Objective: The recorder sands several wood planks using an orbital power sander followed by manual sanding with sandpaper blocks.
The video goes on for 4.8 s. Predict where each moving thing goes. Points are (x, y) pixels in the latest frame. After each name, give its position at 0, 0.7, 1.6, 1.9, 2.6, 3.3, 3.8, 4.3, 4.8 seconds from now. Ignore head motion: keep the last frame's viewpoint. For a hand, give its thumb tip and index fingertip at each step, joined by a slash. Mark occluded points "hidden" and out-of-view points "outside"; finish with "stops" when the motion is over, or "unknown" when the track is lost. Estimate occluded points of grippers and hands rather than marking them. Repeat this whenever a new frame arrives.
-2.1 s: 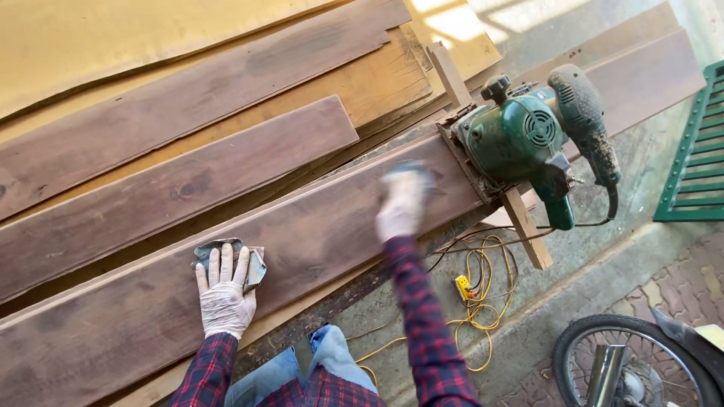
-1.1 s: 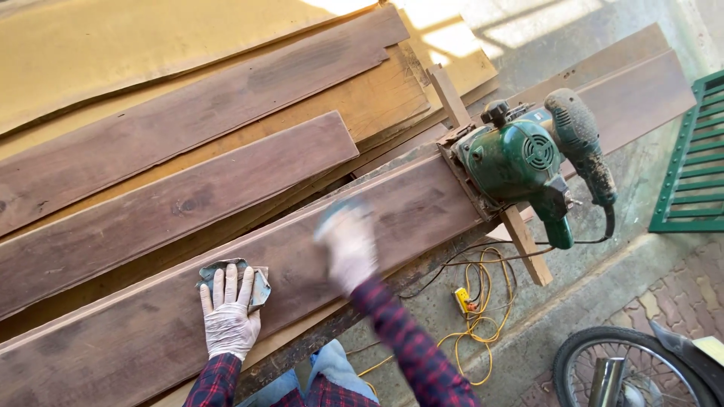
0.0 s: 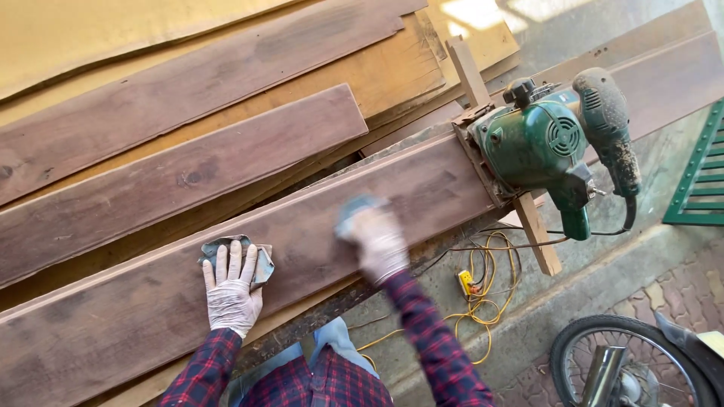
crumpled grey-blue sandpaper: (241, 258) (299, 244) (287, 243) (294, 243) (296, 244) (299, 241) (298, 241) (292, 242) (291, 242)
blue sandpaper piece: (362, 217) (358, 237) (384, 210) (454, 164) (403, 151) (341, 183) (344, 206) (390, 189) (440, 164)
left hand: (263, 283)/(257, 244) (302, 271)/(316, 237) (293, 272)/(307, 235) (298, 270)/(309, 233) (300, 272)/(313, 236) (302, 271)/(315, 234) (302, 274)/(313, 237) (299, 269)/(309, 237) (298, 271)/(306, 234)
right hand: (363, 235)/(348, 228) (354, 263)/(343, 249) (388, 231)/(389, 207) (435, 176)/(427, 167) (401, 163)/(386, 156) (345, 200)/(333, 195) (351, 217)/(340, 206) (385, 213)/(376, 204) (429, 174)/(422, 168)

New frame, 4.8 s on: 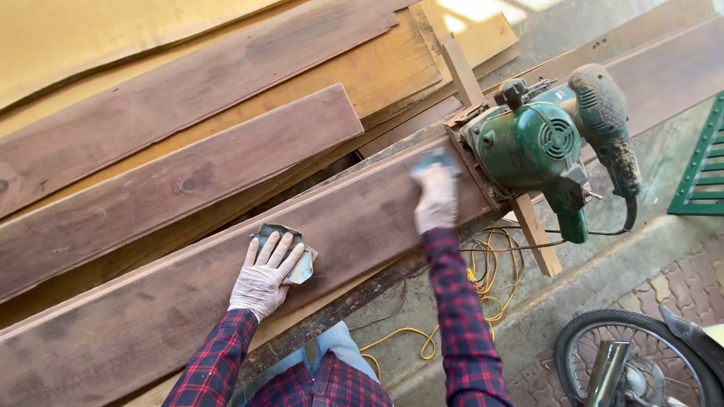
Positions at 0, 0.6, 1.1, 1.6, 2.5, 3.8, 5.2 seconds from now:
crumpled grey-blue sandpaper: (285, 251) (283, 248) (283, 248) (282, 249) (278, 247) (454, 176) (440, 192)
blue sandpaper piece: (436, 170) (398, 176) (373, 197) (341, 214) (402, 220) (488, 279) (479, 283)
left hand: (293, 280)/(301, 243) (293, 275)/(300, 240) (295, 275)/(300, 239) (290, 276)/(300, 240) (287, 272)/(296, 237) (457, 204)/(468, 177) (437, 214)/(457, 187)
right hand: (425, 180)/(418, 173) (391, 193)/(389, 178) (367, 214)/(362, 210) (338, 236)/(331, 229) (395, 235)/(400, 219) (482, 296)/(490, 282) (476, 300)/(481, 287)

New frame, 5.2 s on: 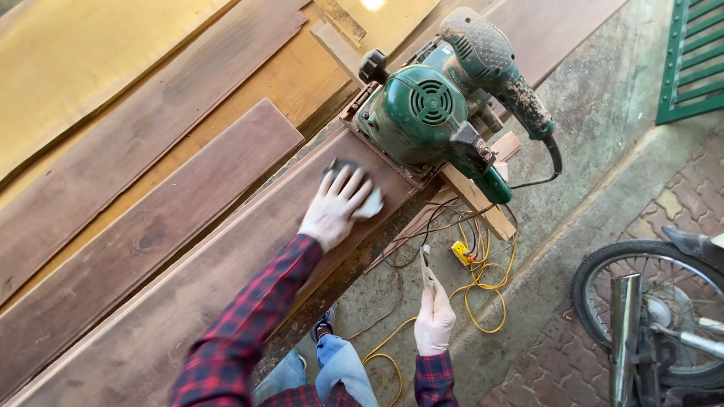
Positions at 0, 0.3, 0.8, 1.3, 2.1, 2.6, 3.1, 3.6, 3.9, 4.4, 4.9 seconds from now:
crumpled grey-blue sandpaper: (355, 188) (266, 259) (265, 261) (267, 258) (226, 305) (183, 291) (135, 305) (142, 315) (136, 320) (210, 288) (181, 340)
blue sandpaper piece: (428, 269) (361, 219) (340, 214) (350, 157) (304, 183) (340, 171) (374, 158) (265, 248) (227, 268) (387, 161) (379, 160)
long wide grooved brown plank: (260, 249) (260, 249) (260, 249) (260, 249) (260, 249) (260, 249) (226, 300) (240, 306) (229, 312) (213, 309) (213, 309)
left hand: (361, 211)/(371, 178) (273, 285)/(285, 249) (275, 289)/(283, 250) (277, 287)/(282, 251) (237, 335)/(243, 296) (204, 315)/(191, 277) (154, 310)/(132, 288) (174, 325)/(142, 300) (167, 331)/(136, 303) (222, 310)/(223, 273) (194, 354)/(194, 321)
right hand: (427, 289)/(432, 273) (358, 237)/(351, 226) (340, 219)/(336, 217) (344, 178)/(332, 166) (300, 193)/(289, 197) (340, 189)/(325, 180) (370, 178)/(363, 158) (269, 268)/(262, 268) (230, 302)/(209, 295) (373, 177)/(376, 159) (364, 178)/(367, 159)

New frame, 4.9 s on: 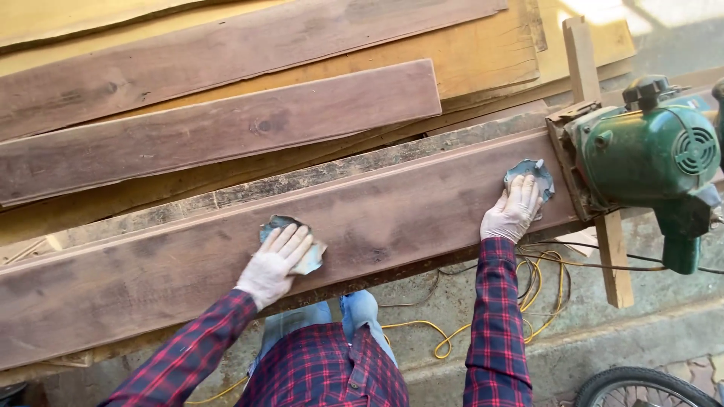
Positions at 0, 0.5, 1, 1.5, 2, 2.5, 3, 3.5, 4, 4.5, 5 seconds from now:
crumpled grey-blue sandpaper: (293, 243) (292, 244) (310, 228) (354, 221) (299, 242) (301, 235) (440, 167) (477, 162) (172, 239) stops
blue sandpaper piece: (529, 182) (525, 180) (526, 179) (513, 174) (524, 164) (514, 160) (512, 172) (525, 180) (546, 184) (373, 195) (298, 210)
left hand: (295, 260)/(313, 233) (294, 258)/(317, 236) (303, 242)/(327, 220) (340, 246)/(373, 215) (301, 268)/(315, 235) (300, 261)/(315, 228) (450, 192)/(455, 158) (475, 189)/(491, 159) (205, 259)/(190, 224) (189, 276)/(191, 237) (186, 265)/(188, 236)
right hand: (503, 190)/(517, 175) (500, 190)/(514, 175) (502, 188)/(516, 173) (456, 216)/(461, 198) (491, 179)/(487, 168) (489, 183)/(487, 166) (523, 190)/(533, 172) (540, 192)/(555, 172) (521, 191)/(527, 178) (366, 212)/(360, 195) (291, 219)/(276, 215)

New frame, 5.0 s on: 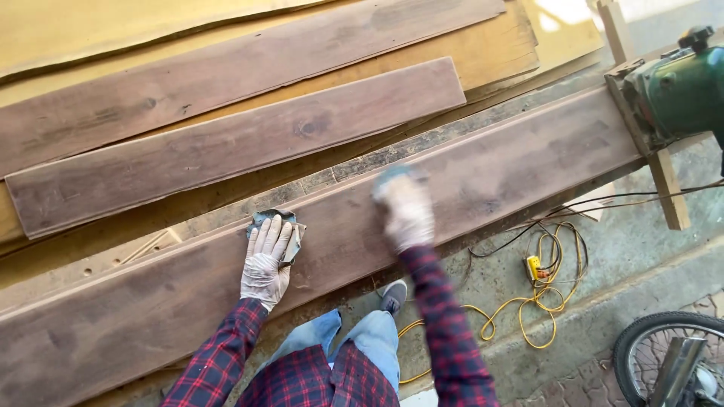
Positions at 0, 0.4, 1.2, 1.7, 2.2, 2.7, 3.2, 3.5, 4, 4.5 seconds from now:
crumpled grey-blue sandpaper: (277, 234) (273, 230) (281, 234) (366, 220) (354, 224) (364, 226) (368, 223) stops
blue sandpaper piece: (398, 185) (323, 239) (523, 213) (530, 203) (570, 190) (588, 174) (572, 136) (441, 209) (422, 195) (419, 204)
left hand: (287, 257)/(293, 225) (286, 251)/(287, 219) (289, 259)/(296, 222) (373, 248)/(385, 213) (360, 253)/(371, 219) (367, 252)/(380, 216) (371, 250)/(384, 214) stops
right hand: (390, 196)/(378, 193) (319, 260)/(313, 241) (500, 222)/(504, 207) (516, 215)/(516, 201) (558, 200)/(555, 193) (563, 192)/(558, 175) (564, 150)/(552, 139) (456, 218)/(444, 209) (435, 204)/(425, 196) (434, 211)/(424, 196)

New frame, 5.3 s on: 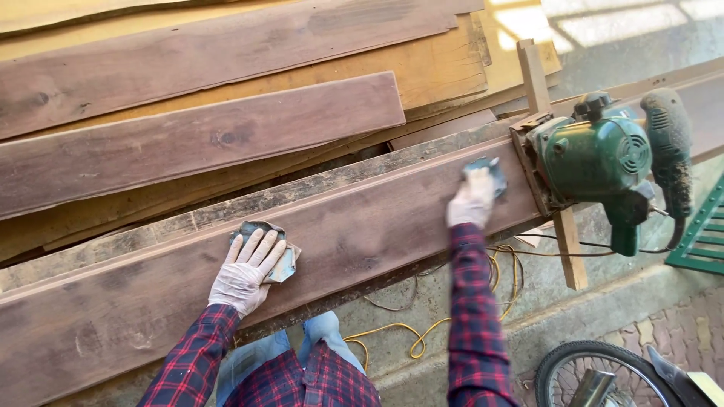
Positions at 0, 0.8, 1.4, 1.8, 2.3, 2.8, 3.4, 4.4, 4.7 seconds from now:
crumpled grey-blue sandpaper: (266, 249) (258, 248) (289, 236) (208, 277) (67, 314) (58, 314) (57, 303) (169, 265) (177, 272)
blue sandpaper piece: (484, 177) (318, 239) (347, 235) (403, 223) (328, 218) (214, 230) (242, 256) (227, 270) (355, 229)
left hand: (268, 280)/(285, 239) (264, 278)/(279, 237) (288, 265)/(302, 231) (200, 299)/(223, 274) (79, 351)/(85, 306) (72, 349)/(81, 304) (77, 337)/(77, 296) (178, 300)/(187, 262) (186, 305)/(194, 266)
right hand: (466, 185)/(469, 173) (345, 253)/(330, 237) (348, 261)/(337, 243) (390, 228)/(390, 216) (320, 230)/(313, 215) (219, 254)/(203, 237) (246, 287)/(227, 266) (237, 293)/(218, 275) (299, 255)/(292, 240)

